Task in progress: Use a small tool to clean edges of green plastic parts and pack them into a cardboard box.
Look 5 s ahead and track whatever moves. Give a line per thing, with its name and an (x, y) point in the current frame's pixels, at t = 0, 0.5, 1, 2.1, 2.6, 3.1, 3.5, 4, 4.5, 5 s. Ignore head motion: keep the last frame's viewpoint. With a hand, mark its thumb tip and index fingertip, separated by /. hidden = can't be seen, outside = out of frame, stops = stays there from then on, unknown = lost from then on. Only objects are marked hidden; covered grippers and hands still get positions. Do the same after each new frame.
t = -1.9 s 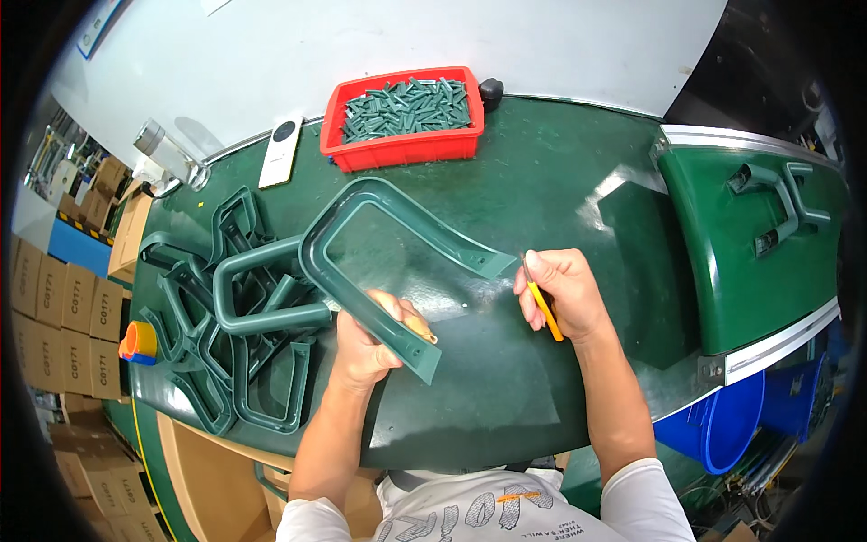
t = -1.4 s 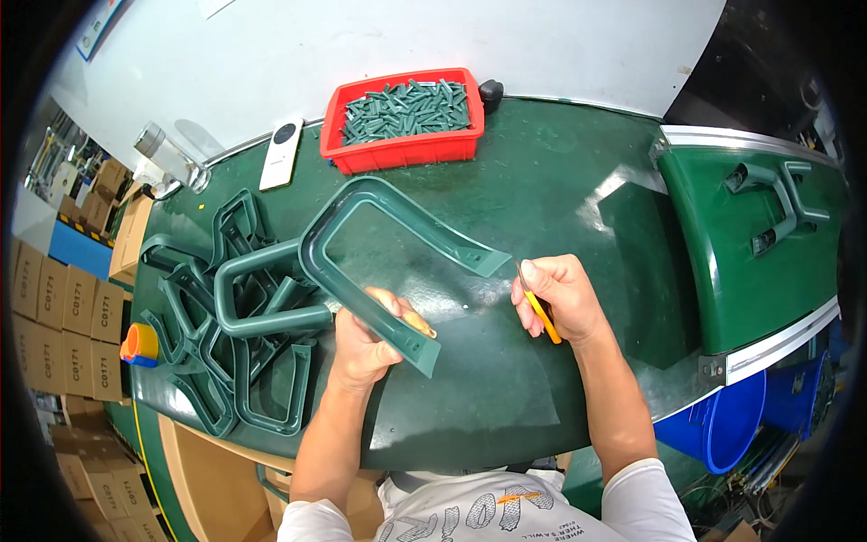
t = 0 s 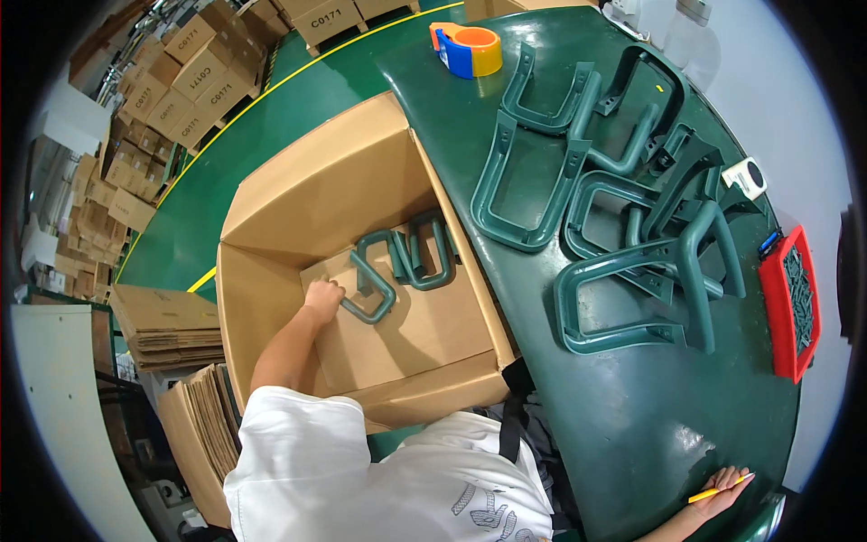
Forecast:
yellow utility knife: (715, 491) (717, 489) (715, 492) hidden hidden outside (744, 471) (721, 438) (722, 441) (703, 451)
green U-shaped plastic handle: (381, 312) (385, 310) (384, 316) hidden hidden hidden hidden (403, 312) stops
green U-shaped plastic handle: hidden hidden hidden hidden hidden hidden (756, 460) (748, 436) (768, 425) (772, 407)
left hand: (333, 301)/(337, 300) (342, 281)/(335, 285) (349, 285)/(353, 287) unknown

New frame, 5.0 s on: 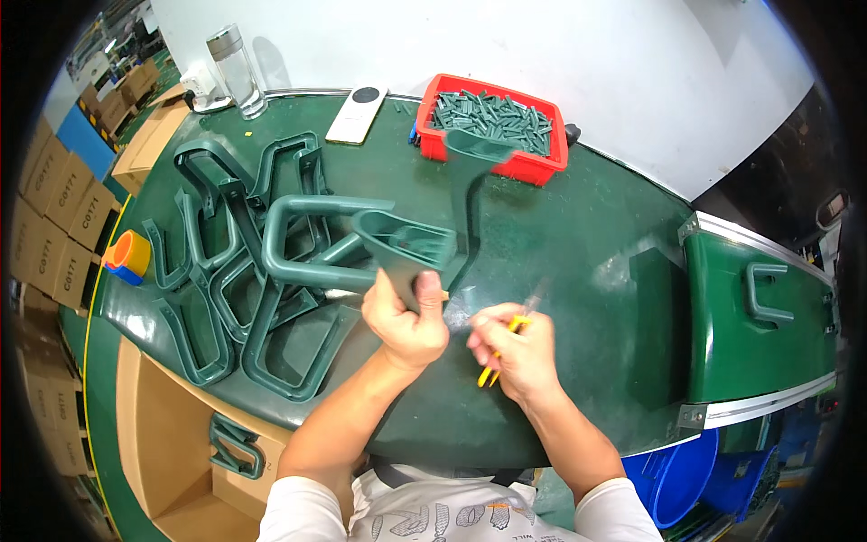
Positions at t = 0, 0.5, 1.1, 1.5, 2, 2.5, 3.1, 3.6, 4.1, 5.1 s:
yellow utility knife: (509, 336) (546, 271) (518, 333) (538, 298) (534, 316) (537, 318) (542, 326) (542, 328) (541, 317) (523, 349)
green U-shaped plastic handle: (448, 278) (477, 310) (476, 344) (425, 219) (453, 225) (447, 215) (375, 193) (382, 192) (403, 202) (401, 192)
left hand: (424, 266)/(424, 272) (417, 247)/(441, 256) (472, 275)/(477, 242) (487, 298)/(480, 270) (486, 312)/(479, 287) (487, 317)/(480, 294) (478, 317)/(471, 277) (479, 315)/(474, 280) (491, 339)/(492, 305) (483, 315)/(477, 283)
right hand: (489, 319)/(485, 323) (524, 250)/(521, 247) (480, 327)/(477, 322) (532, 303)/(537, 297) (520, 315)/(533, 309) (522, 313)/(533, 309) (523, 329)/(528, 324) (523, 330)/(527, 324) (527, 314)/(532, 312) (510, 359)/(516, 369)

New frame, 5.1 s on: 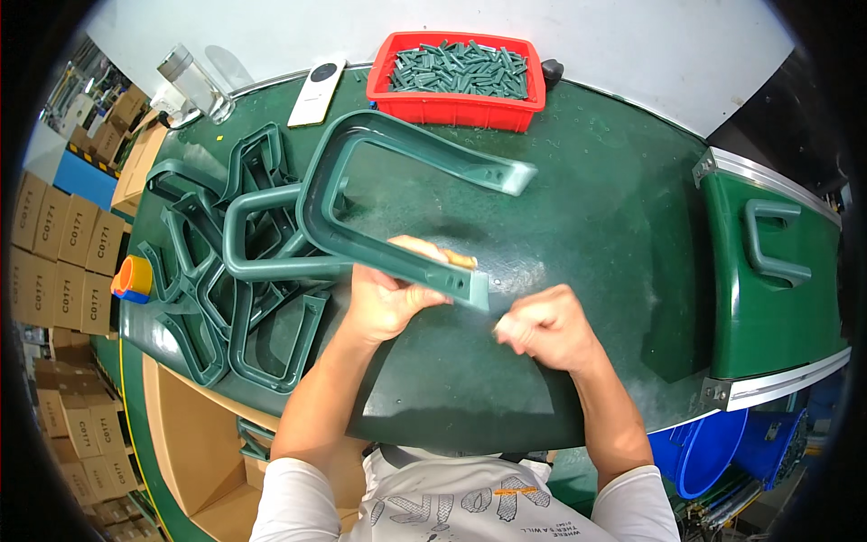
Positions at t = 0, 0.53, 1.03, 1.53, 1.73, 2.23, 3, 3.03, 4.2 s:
yellow utility knife: (507, 325) (530, 288) (533, 286) (532, 286) (571, 244) (554, 248) (593, 226) (599, 223) (581, 297)
green U-shaped plastic handle: (320, 176) (334, 171) (335, 171) (336, 171) (347, 173) (355, 176) (358, 190) (361, 190) (365, 176)
left hand: (446, 293)/(440, 256) (445, 280)/(436, 246) (448, 279)/(439, 246) (448, 282)/(439, 249) (451, 291)/(446, 255) (456, 322)/(456, 279) (455, 360)/(464, 309) (455, 367)/(467, 316) (445, 347)/(453, 297)
right hand: (488, 339)/(502, 348) (512, 294)/(521, 275) (514, 291)/(525, 273) (514, 290)/(525, 271) (562, 243)/(574, 233) (549, 251)/(555, 245) (589, 226)/(589, 228) (597, 222)/(595, 225) (577, 247)/(559, 282)

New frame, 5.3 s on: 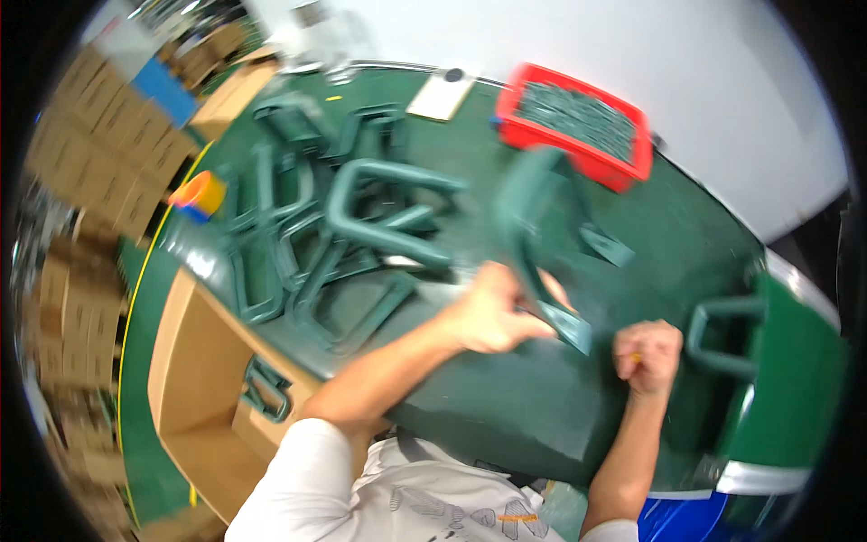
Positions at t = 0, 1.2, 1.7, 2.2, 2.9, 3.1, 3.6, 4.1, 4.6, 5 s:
yellow utility knife: (637, 358) (682, 337) (633, 339) (700, 358) (667, 347) (659, 338) (590, 319) (573, 300) (581, 296) (563, 331)
green U-shaped plastic handle: (522, 190) (222, 404) (244, 408) stops
green U-shaped plastic handle: (696, 332) (696, 332) (696, 332) (664, 309) (526, 342) (517, 331) (532, 313) (514, 314) (534, 292) (528, 293)
left hand: (550, 335)/(553, 303) (270, 414)/(268, 420) (228, 389)/(224, 384) (301, 352)/(305, 349) (570, 336)/(559, 281) (566, 324)/(548, 270) (499, 235)/(516, 242) (494, 262)/(489, 264) (514, 302)/(505, 302) (506, 294)/(499, 307)
right hand: (651, 337)/(629, 356) (710, 295)/(695, 296) (631, 344)/(639, 325) (690, 358)/(697, 347) (655, 316)/(643, 311) (651, 307)/(638, 303) (568, 298)/(561, 286) (544, 280)/(552, 266) (552, 271)/(550, 279) (532, 313)/(525, 321)

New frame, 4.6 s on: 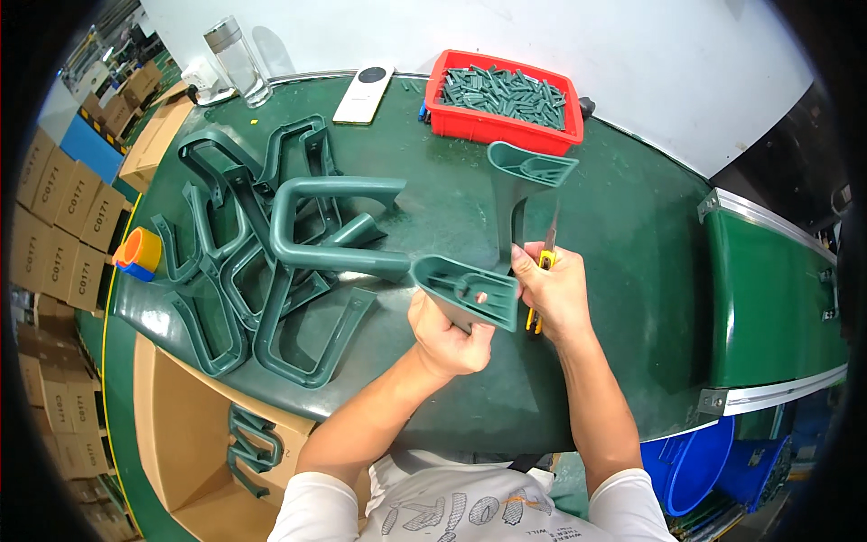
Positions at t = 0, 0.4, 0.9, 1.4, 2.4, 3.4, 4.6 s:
yellow utility knife: (545, 268) (534, 307) (625, 184) (535, 316) (546, 295) (547, 310) (546, 284)
green U-shaped plastic handle: (499, 275) (491, 277) (496, 304) (512, 319) (469, 191) (376, 151) (426, 191)
left hand: (482, 289)/(473, 292) (471, 284)/(467, 298) (448, 250)/(451, 253) (467, 255)/(471, 213) (499, 290)/(487, 273) (493, 294)/(477, 251) (521, 338)/(512, 294)
right hand: (510, 250)/(509, 258) (499, 296)/(494, 306) (598, 162)/(597, 157) (503, 308)/(494, 311) (537, 297)/(549, 291) (539, 314)/(541, 314) (546, 288)/(545, 290)

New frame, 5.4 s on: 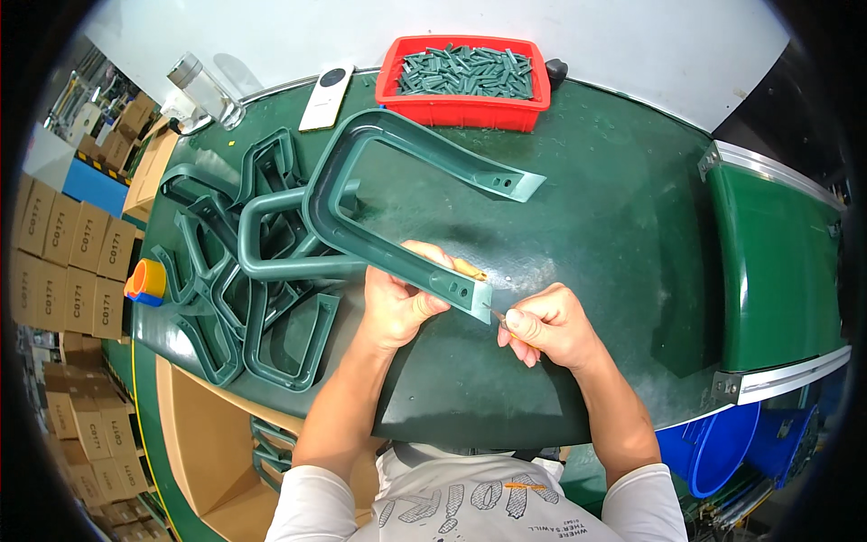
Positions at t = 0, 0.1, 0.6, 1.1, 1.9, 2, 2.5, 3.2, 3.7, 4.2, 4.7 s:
yellow utility knife: (507, 320) (504, 324) (528, 301) (530, 288) (565, 241) (556, 245) (551, 250) (592, 271) (582, 294) (591, 289) (609, 290)
green U-shaped plastic handle: (329, 167) (328, 166) (334, 160) (339, 168) (358, 171) (355, 172) (357, 178) (364, 181) (361, 176) (363, 178) (493, 225)
left hand: (450, 307)/(447, 261) (450, 306)/(447, 258) (448, 286)/(437, 246) (455, 284)/(441, 245) (458, 315)/(450, 268) (459, 320)/(453, 273) (453, 328)/(449, 273) (458, 350)/(454, 298) (457, 344)/(451, 295) (462, 345)/(465, 296) (459, 377)/(442, 343)
right hand: (505, 315)/(508, 346) (504, 317)/(507, 348) (504, 316)/(507, 302) (515, 292)/(528, 280) (563, 244)/(566, 240) (552, 250)/(555, 244) (546, 254)/(549, 249) (599, 229)/(578, 253) (582, 247)/(567, 281) (595, 241)/(576, 271) (621, 220)/(613, 236)

